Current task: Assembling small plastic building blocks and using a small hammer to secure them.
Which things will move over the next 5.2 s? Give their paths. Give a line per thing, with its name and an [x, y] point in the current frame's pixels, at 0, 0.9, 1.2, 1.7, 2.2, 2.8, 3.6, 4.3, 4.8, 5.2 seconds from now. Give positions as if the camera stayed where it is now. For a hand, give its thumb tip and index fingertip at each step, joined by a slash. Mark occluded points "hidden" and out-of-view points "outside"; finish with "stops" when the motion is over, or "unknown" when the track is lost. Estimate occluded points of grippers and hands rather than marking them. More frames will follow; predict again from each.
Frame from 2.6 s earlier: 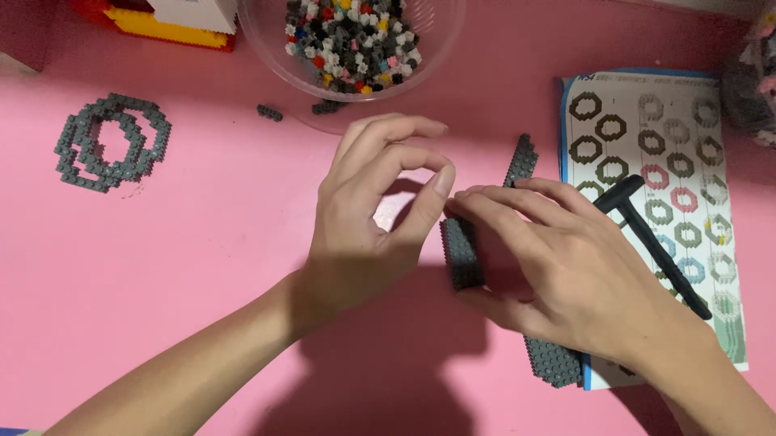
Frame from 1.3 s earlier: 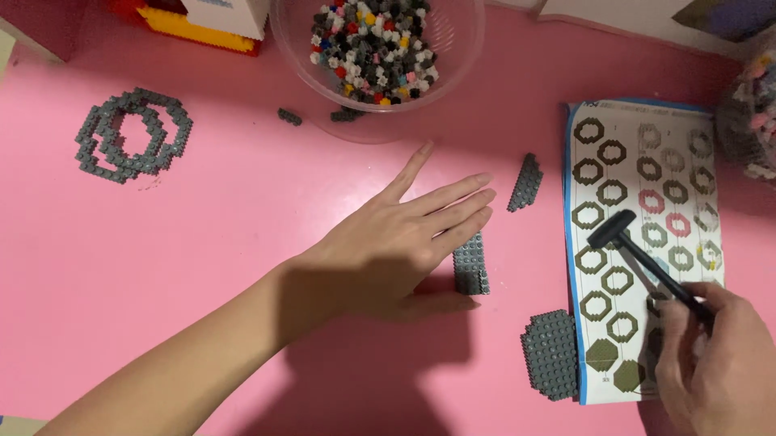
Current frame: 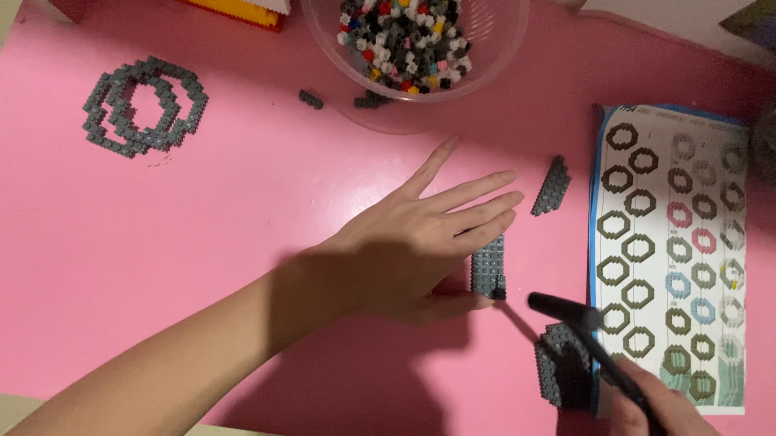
small black hammer: [603, 357] [563, 336] [577, 337] [574, 310] [626, 308] [582, 322] [730, 302] [737, 291] [742, 282] [742, 282]
gray rectangular block plate: [487, 264] [487, 264] [487, 264] [491, 265] [498, 262] [494, 262] [498, 259] [514, 214] [535, 172] [541, 191]
small gray trapezoid block piece: [552, 187] [552, 187] [552, 187] [552, 187] [552, 187] [552, 187] [552, 187] [552, 187] [562, 179] [587, 196]
left hand: [494, 303]/[513, 222] [497, 296]/[518, 216] [491, 290]/[525, 212] [503, 298]/[526, 180] [490, 300]/[523, 197] [498, 296]/[523, 199] [493, 298]/[521, 200] [518, 244]/[534, 196] [529, 169]/[525, 158] [544, 196]/[545, 186]
right hand: [624, 392]/[611, 362] [585, 372]/[572, 348] [594, 376]/[580, 347] [598, 348]/[598, 338] [612, 349]/[618, 319] [586, 352]/[577, 330] [731, 355]/[728, 337] [610, 251]/[648, 203] [542, 212]/[580, 159] [572, 218]/[595, 181]

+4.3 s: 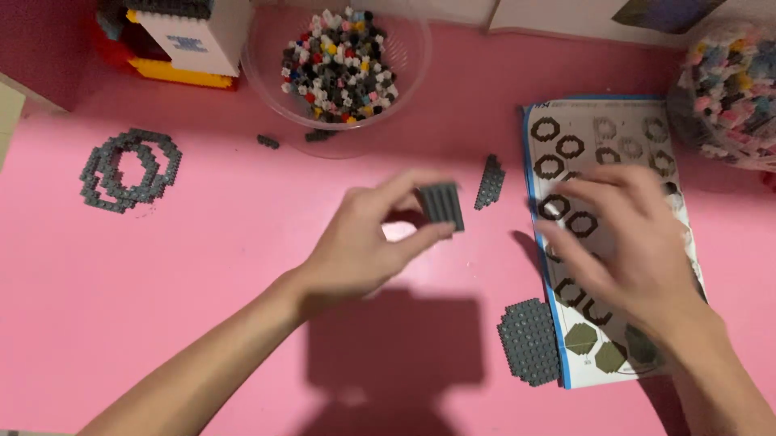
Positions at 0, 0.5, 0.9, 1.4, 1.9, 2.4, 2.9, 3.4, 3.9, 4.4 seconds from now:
gray rectangular block plate: [441, 206] [458, 167] [466, 182] [471, 198] [470, 197] [471, 204] stops
small gray trapezoid block piece: [490, 182] [494, 171] [516, 182] [499, 207] [496, 214] stops
left hand: [449, 231]/[455, 188] [448, 166]/[450, 158] [465, 187]/[469, 178] [472, 198]/[481, 202] [471, 196]/[476, 202] [473, 201]/[472, 211] [473, 199]/[474, 210] [472, 207]/[474, 213] [468, 207]/[425, 218] [473, 200]/[460, 219]
right hand: [542, 227]/[563, 179] [479, 202]/[503, 151] [504, 203]/[517, 168] [509, 208]/[502, 195] [505, 208]/[497, 210] [502, 210]/[495, 211] stops

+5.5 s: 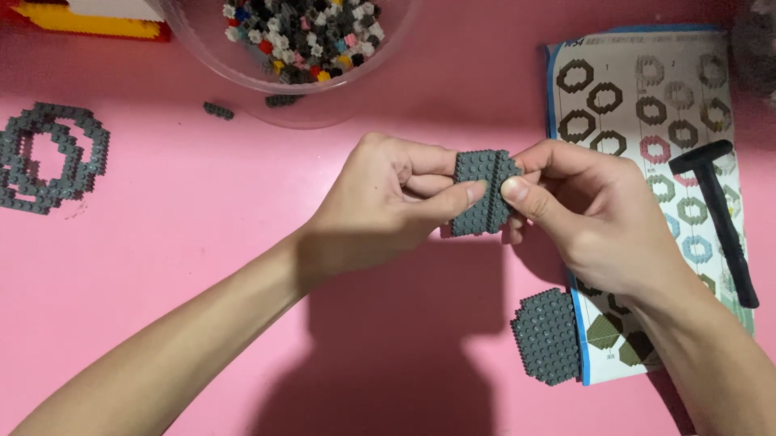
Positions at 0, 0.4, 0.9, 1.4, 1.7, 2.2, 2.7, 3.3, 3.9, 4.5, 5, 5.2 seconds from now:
small gray trapezoid block piece: [503, 193] [504, 195] [504, 198] [499, 203] [501, 196] [498, 214] [508, 200] [502, 196] [501, 203] stops
left hand: [485, 189]/[458, 227] [484, 195]/[421, 219] [488, 191]/[406, 201] [480, 200]/[401, 204] [481, 201]/[437, 216] [481, 202]/[466, 215] [486, 211]/[485, 205] [491, 207]/[489, 194] [482, 190]/[489, 197] [486, 202]/[497, 195] [479, 195]/[478, 214] [477, 195]/[474, 215]
right hand: [504, 186]/[504, 198] [503, 192]/[502, 194] [507, 195]/[505, 191] [501, 202]/[503, 200] [503, 196]/[502, 176] [497, 195]/[502, 177] [498, 201]/[520, 170] [506, 186]/[503, 174] [511, 192]/[508, 173] [505, 194]/[506, 176] stops

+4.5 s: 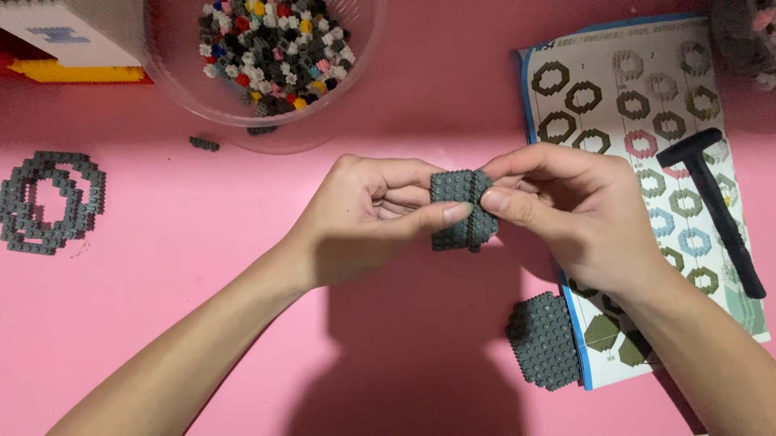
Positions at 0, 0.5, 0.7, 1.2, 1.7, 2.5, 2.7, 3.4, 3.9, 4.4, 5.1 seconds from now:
gray rectangular block plate: [451, 211] [451, 214] [449, 214] [448, 215] [448, 215] [444, 222] [440, 223] [436, 233] [428, 239] [437, 229] [462, 217]
small gray trapezoid block piece: [483, 212] [480, 215] [481, 214] [481, 216] [481, 215] [474, 220] [470, 219] [467, 232] [466, 232] [473, 224] [493, 218]
left hand: [461, 214]/[475, 204] [454, 207]/[457, 225] [453, 207]/[453, 226] [452, 206]/[453, 228] [452, 210]/[461, 221] [454, 214]/[396, 237] [453, 218]/[420, 250] [457, 222]/[441, 240] [453, 226]/[395, 253] [466, 228]/[447, 227] [490, 291]/[473, 164]
right hand: [487, 201]/[487, 183] [487, 201]/[485, 186] [487, 204]/[486, 187] [490, 205]/[486, 185] [488, 204]/[486, 187] [478, 207]/[478, 201] [474, 206]/[474, 202] [476, 223]/[476, 225] [475, 216]/[479, 221] [483, 210]/[483, 200] [494, 191]/[495, 180]

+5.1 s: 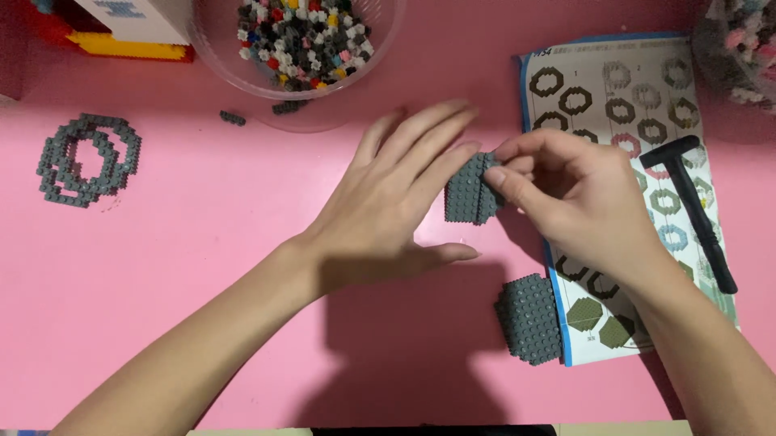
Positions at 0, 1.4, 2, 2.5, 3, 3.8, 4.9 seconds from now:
small black hammer: [695, 206] [613, 196] [564, 200] [563, 231] [559, 253] [622, 260] [568, 220]
small gray trapezoid block piece: [490, 190] [473, 177] stops
left hand: [484, 257]/[476, 146] [445, 214]/[462, 167] [437, 198]/[445, 183] [444, 212]/[446, 182] [449, 219]/[444, 187] [443, 211]/[441, 189] [439, 217]/[437, 193]
right hand: [493, 175]/[494, 166] [656, 244]/[650, 224] [616, 250]/[611, 230] [620, 287]/[609, 259] [614, 302]/[606, 277] [638, 300]/[633, 274] [619, 270]/[618, 245]

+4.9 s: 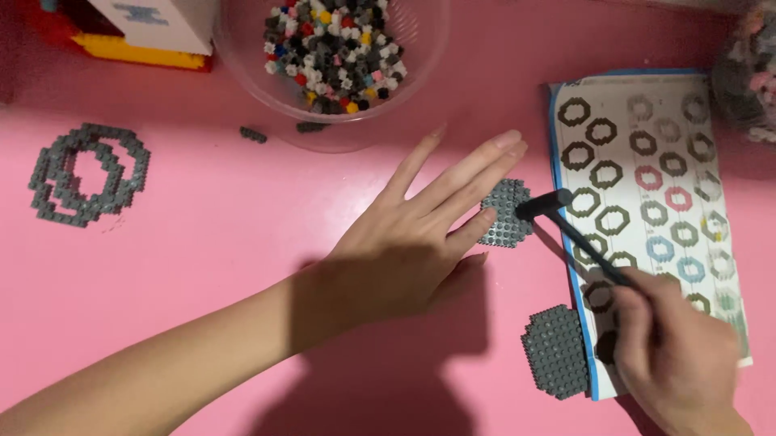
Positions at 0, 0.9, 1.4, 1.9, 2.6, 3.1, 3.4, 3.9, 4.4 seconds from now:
small black hammer: [587, 247] [683, 239] [588, 249] [627, 235] [666, 209] [672, 199] [680, 205] stops
left hand: [473, 247]/[472, 222] [471, 245]/[471, 225] [476, 246]/[473, 223] [474, 250]/[478, 217] [481, 234]/[481, 229] [503, 270]/[487, 185] [509, 269]/[492, 188] [505, 261]/[489, 183] [501, 276]/[488, 179]
right hand: [637, 299]/[635, 274] [695, 292]/[680, 276] [666, 303]/[665, 281] [655, 281]/[656, 264] [715, 248]/[701, 253] [659, 220]/[651, 226] [513, 269]/[526, 180] [539, 265]/[525, 246] [546, 247]/[513, 243]

